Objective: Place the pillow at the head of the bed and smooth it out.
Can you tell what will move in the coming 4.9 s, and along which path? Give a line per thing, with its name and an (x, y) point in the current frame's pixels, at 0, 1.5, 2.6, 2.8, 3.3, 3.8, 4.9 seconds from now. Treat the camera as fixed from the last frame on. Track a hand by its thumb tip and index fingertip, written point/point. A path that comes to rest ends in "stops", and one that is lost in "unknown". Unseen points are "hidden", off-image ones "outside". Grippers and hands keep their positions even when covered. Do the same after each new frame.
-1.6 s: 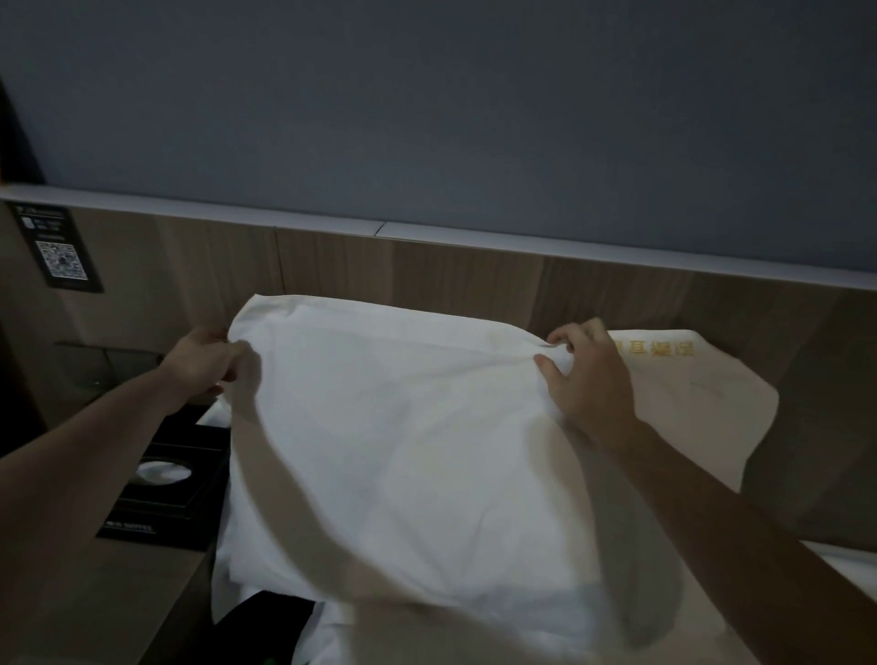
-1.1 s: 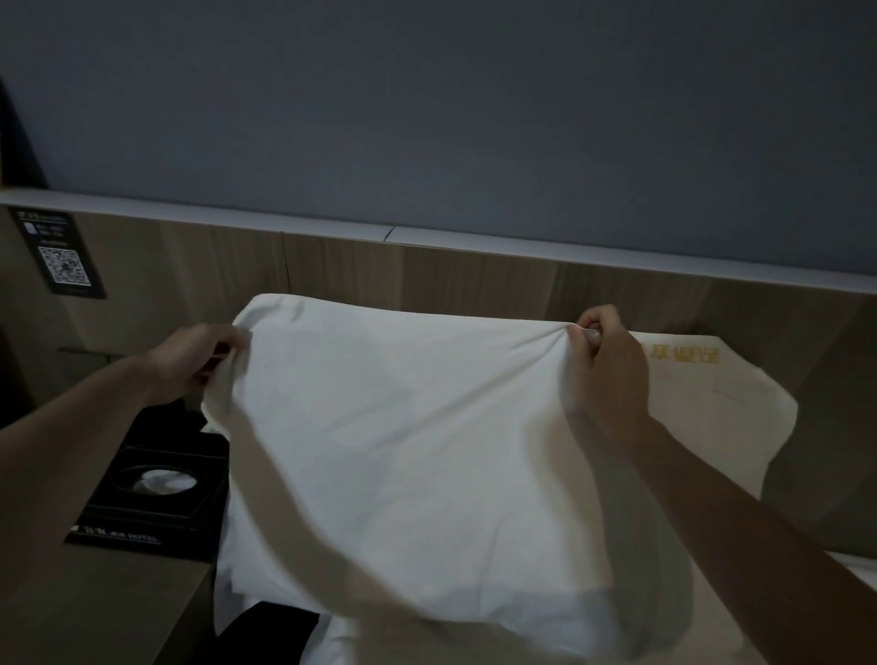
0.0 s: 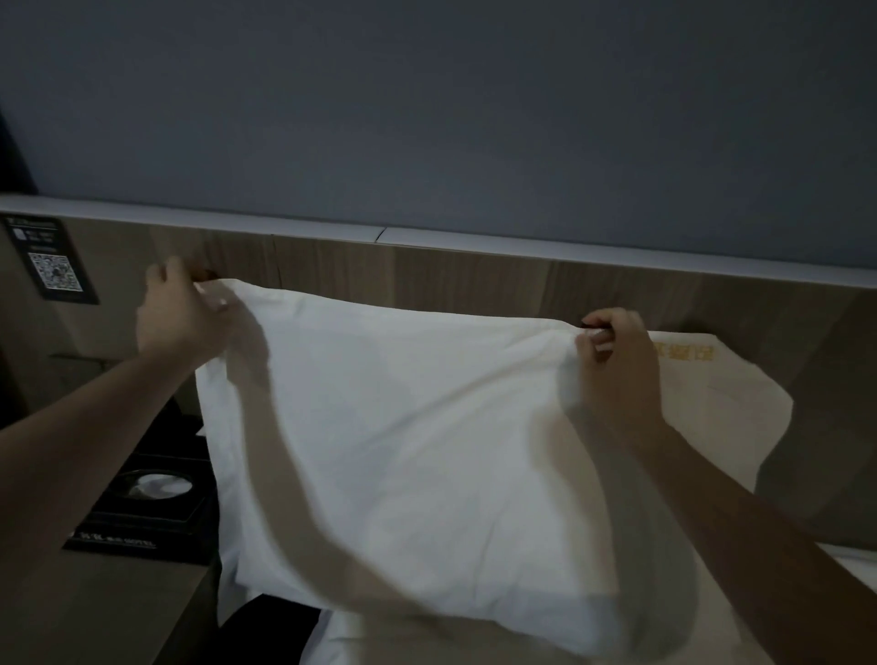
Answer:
left hand: (236, 308)/(205, 287) (369, 326)/(354, 317) (245, 448)/(244, 463) (250, 436)/(245, 442) (279, 346)/(232, 321) (299, 317)/(287, 318) (275, 363)/(227, 363)
right hand: (589, 345)/(592, 331) (742, 344)/(755, 329) (733, 496)/(735, 486) (726, 486)/(730, 476) (725, 365)/(758, 365) (735, 346)/(743, 350) (727, 439)/(741, 438)

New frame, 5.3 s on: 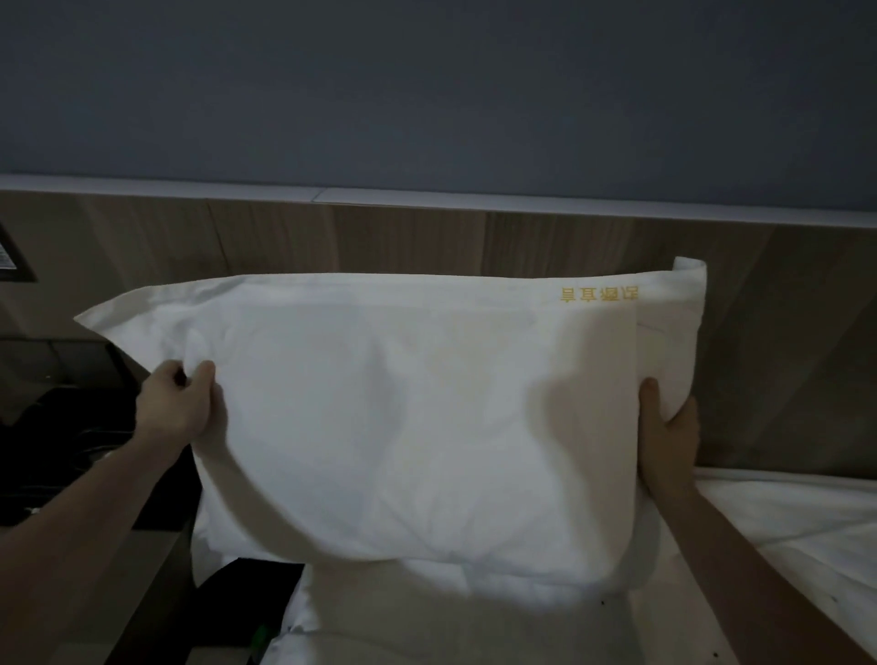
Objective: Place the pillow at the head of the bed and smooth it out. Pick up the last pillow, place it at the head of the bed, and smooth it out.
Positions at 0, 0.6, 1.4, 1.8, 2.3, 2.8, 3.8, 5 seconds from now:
left hand: (209, 365)/(203, 387) (284, 484)/(252, 424) outside/(314, 630) outside/(326, 633) outside/(186, 632) outside unknown
right hand: (652, 382)/(667, 381) (631, 498)/(652, 475) outside/(424, 661) outside/(438, 638) outside/(314, 638) unknown

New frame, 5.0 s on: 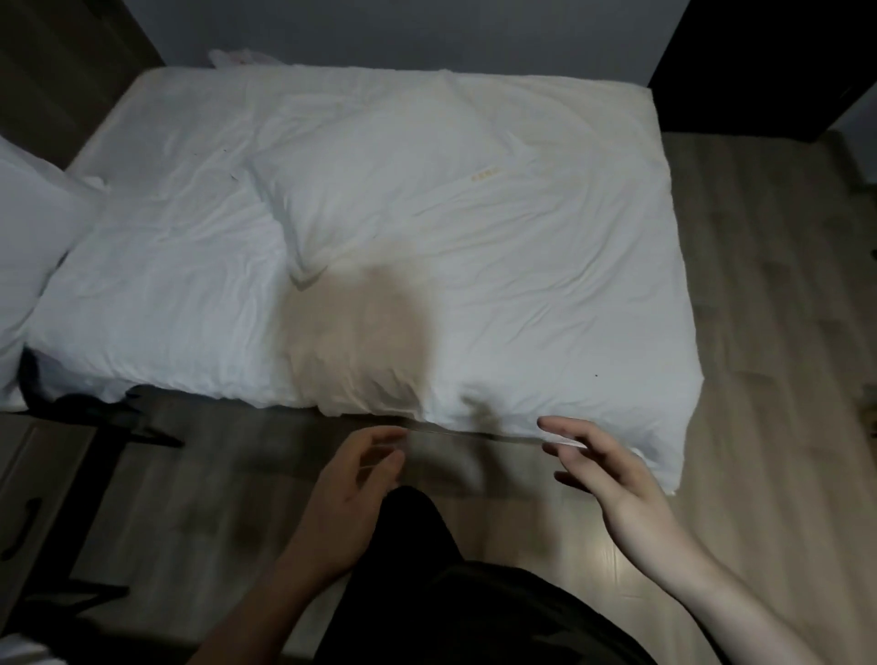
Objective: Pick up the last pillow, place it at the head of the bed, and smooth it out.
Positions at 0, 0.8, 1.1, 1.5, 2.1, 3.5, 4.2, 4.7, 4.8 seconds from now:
left hand: (396, 455)/(407, 436) (578, 302)/(583, 291) (663, 310)/(653, 304) (805, 321)/(794, 304) (829, 249)/(818, 236) outside outside outside outside
right hand: (560, 444)/(538, 422) (738, 306)/(699, 296) (790, 254)/(751, 259) (876, 226)/(853, 215) outside outside outside outside outside

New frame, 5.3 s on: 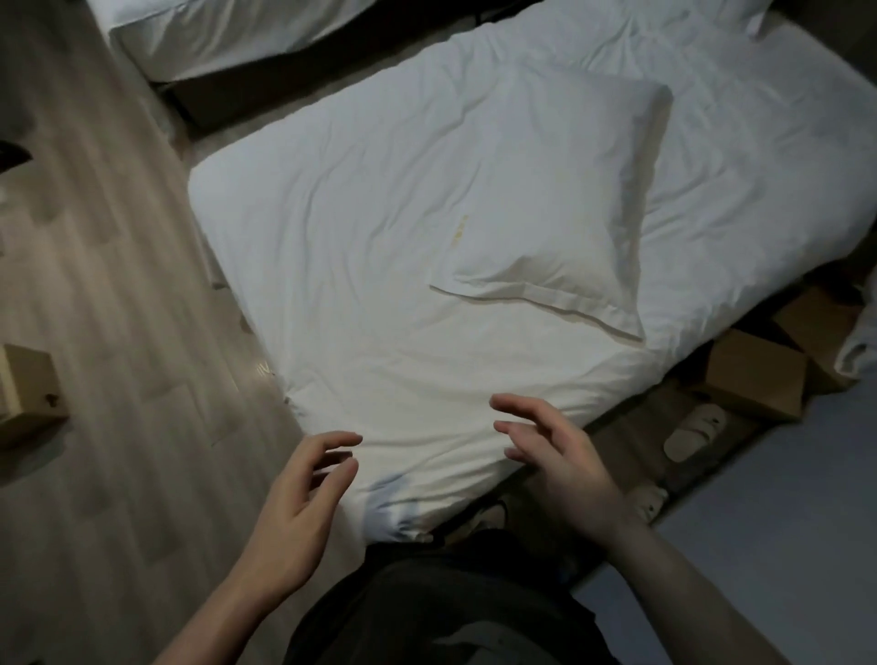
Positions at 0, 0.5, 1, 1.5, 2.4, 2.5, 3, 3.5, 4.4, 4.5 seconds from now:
white pillow with yellow lettering: (562, 199) (562, 199) (562, 199) (562, 199) (555, 198) (555, 201) (607, 195) (673, 203) (740, 209) (755, 197)
left hand: (349, 461)/(363, 441) (432, 365)/(443, 350) (563, 289)/(560, 279) (563, 290)/(561, 282) (523, 229)/(493, 244) (533, 226)/(500, 246) (593, 184)/(591, 183) (686, 197)/(678, 188) (696, 135)/(700, 120) (720, 101)/(716, 69)
right hand: (511, 430)/(493, 405) (594, 411)/(579, 387) (711, 248)/(678, 244) (691, 277)/(674, 264) (612, 220)/(622, 234) (609, 227)/(617, 245) (692, 186)/(694, 194) (727, 133)/(703, 118) (836, 112)/(848, 108) (853, 101)/(865, 96)

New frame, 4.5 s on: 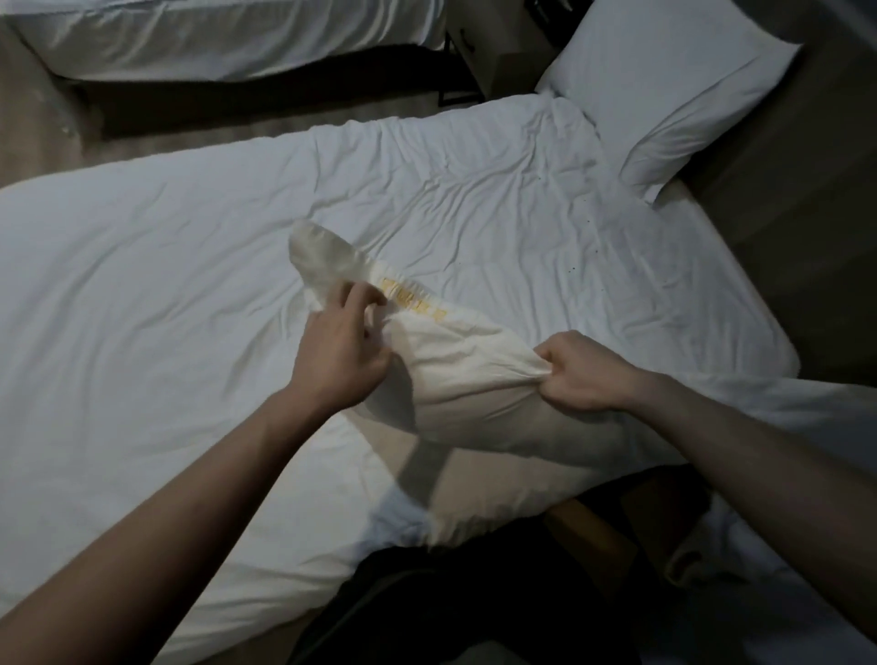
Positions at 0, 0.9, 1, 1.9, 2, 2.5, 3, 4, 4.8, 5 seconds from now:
white pillow with yellow lettering: (514, 418) (586, 386) (586, 390) (697, 337) (722, 328) (784, 297) (794, 280) stops
left hand: (384, 347)/(385, 310) (504, 274)/(495, 276) (505, 272)/(494, 272) (608, 157)/(599, 166) (643, 143)/(632, 152) (762, 105)/(748, 113) (805, 109)/(795, 114) (845, 121)/(847, 114) (868, 169)/outside (847, 184)/(857, 160)
right hand: (556, 382)/(562, 384) (661, 358)/(678, 358) (667, 360)/(683, 362) (820, 259)/(847, 285) (853, 243)/outside outside outside outside outside outside

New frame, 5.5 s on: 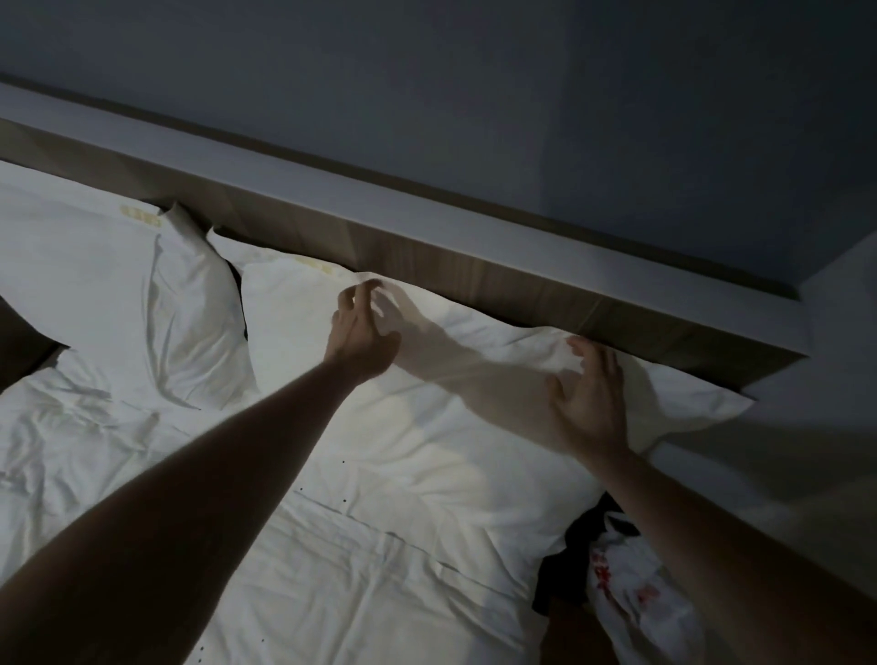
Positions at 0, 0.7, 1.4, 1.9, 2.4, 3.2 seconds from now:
left hand: (396, 340)/(378, 295) (409, 402)/(393, 351) (417, 410)/(416, 356) (457, 353)/(459, 312) (463, 316)/(462, 313) (457, 381)/(463, 329)
right hand: (556, 390)/(568, 353) (630, 422)/(633, 456) (576, 413)/(613, 381) (571, 417)/(609, 388) (625, 397)/(622, 402) (618, 389)/(617, 397)

